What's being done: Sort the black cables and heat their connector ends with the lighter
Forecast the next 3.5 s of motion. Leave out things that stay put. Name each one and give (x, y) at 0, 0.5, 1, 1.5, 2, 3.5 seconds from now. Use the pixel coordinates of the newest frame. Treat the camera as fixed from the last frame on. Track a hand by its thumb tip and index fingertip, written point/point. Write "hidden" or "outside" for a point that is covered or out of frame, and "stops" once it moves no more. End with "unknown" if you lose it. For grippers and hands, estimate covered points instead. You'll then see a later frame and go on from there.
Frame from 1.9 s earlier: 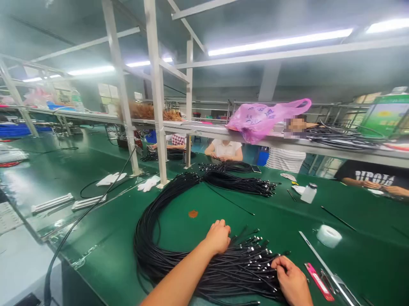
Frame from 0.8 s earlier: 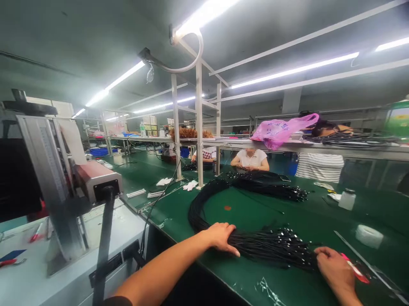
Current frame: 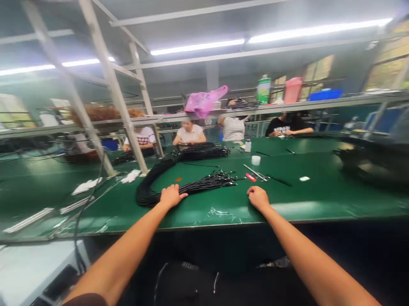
small bunch of black cables: hidden hidden (184, 187) (176, 169) (207, 181) (217, 182)
left hand: (186, 193)/(178, 189) (183, 192)/(183, 187) (185, 191)/(186, 187) (181, 173)/(178, 175) (211, 194)/(211, 189) (222, 184)/(220, 187)
right hand: (246, 191)/(247, 193) (243, 189)/(246, 191) (223, 180)/(220, 183) (217, 190)/(212, 191) (216, 178)/(213, 171) (223, 168)/(223, 172)

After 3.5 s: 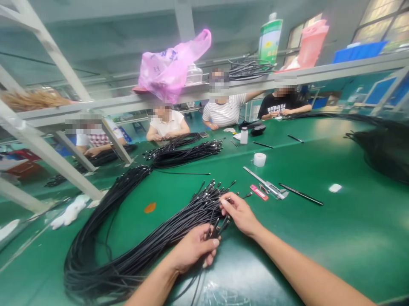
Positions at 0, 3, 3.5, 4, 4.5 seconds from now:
small bunch of black cables: (213, 231) hidden hidden (204, 235) (204, 237)

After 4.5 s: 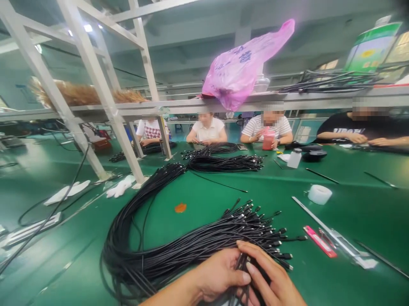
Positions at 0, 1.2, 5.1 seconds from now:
small bunch of black cables: (243, 268) (241, 254) hidden
left hand: (256, 282)/(260, 277) (255, 259)/(251, 251) (189, 98)/(187, 95)
right hand: (249, 266)/(239, 249) (251, 255)/(245, 239) unknown

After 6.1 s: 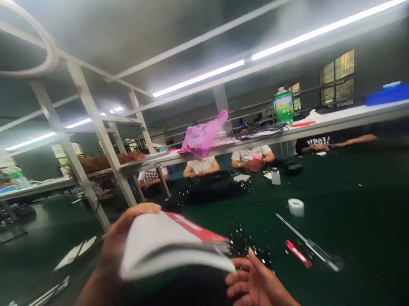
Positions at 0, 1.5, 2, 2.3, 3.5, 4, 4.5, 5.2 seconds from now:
red and white notebook: (176, 242) (239, 240) (227, 243) (229, 246) (228, 247) (226, 249) (239, 253) (143, 146)
left hand: (161, 239)/(166, 228) (220, 252)/(228, 251) (229, 267)/(219, 249) (225, 264)/(216, 249) (223, 263)/(219, 251) (226, 262)/(221, 252) (226, 260)/(228, 248) (140, 163)/(135, 155)
right hand: (250, 248)/(226, 270) (258, 239)/(251, 231) (256, 242)/(248, 233) (256, 243)/(248, 233) (257, 246)/(248, 237) (253, 246)/(245, 236) (249, 241)/(243, 242) unknown

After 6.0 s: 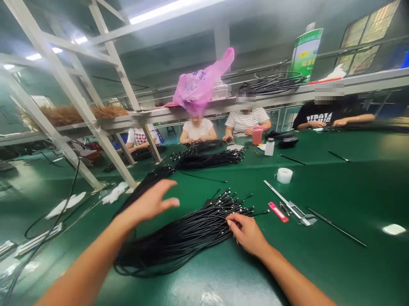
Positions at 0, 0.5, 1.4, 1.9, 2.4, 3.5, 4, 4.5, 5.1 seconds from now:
small bunch of black cables: hidden (208, 254) (208, 254) (208, 254) (209, 235) (223, 236) (235, 241) (235, 243) (233, 245)
left hand: (175, 199)/(174, 184) (169, 291)/(174, 272) (167, 297)/(174, 284) (200, 268)/(208, 249) (212, 246)/(215, 246) (222, 241)/(222, 244) stops
right hand: (229, 220)/(226, 224) (239, 219)/(239, 216) (240, 216)/(244, 217) (244, 216)/(242, 218) (255, 208)/(251, 211) (251, 208)/(251, 209) (238, 220)/(238, 221) (226, 236)/(228, 232) (225, 236)/(229, 239)

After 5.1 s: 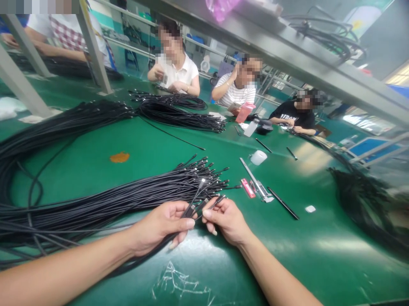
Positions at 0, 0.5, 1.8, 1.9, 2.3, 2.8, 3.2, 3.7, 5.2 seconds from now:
left hand: (199, 223)/(197, 220) (198, 221)/(194, 221) (199, 227)/(191, 220) (199, 225)/(192, 220) (198, 228)/(198, 220) (198, 232)/(197, 221) (198, 229)/(196, 221) (199, 231)/(196, 225) (184, 258)/(191, 228)
right hand: (203, 213)/(204, 215) (203, 212)/(206, 215) (211, 210)/(211, 209) (210, 212)/(211, 211) (204, 221)/(207, 215) (203, 224)/(206, 216) (212, 214)/(210, 207) (211, 217)/(208, 207) (179, 264)/(178, 246)

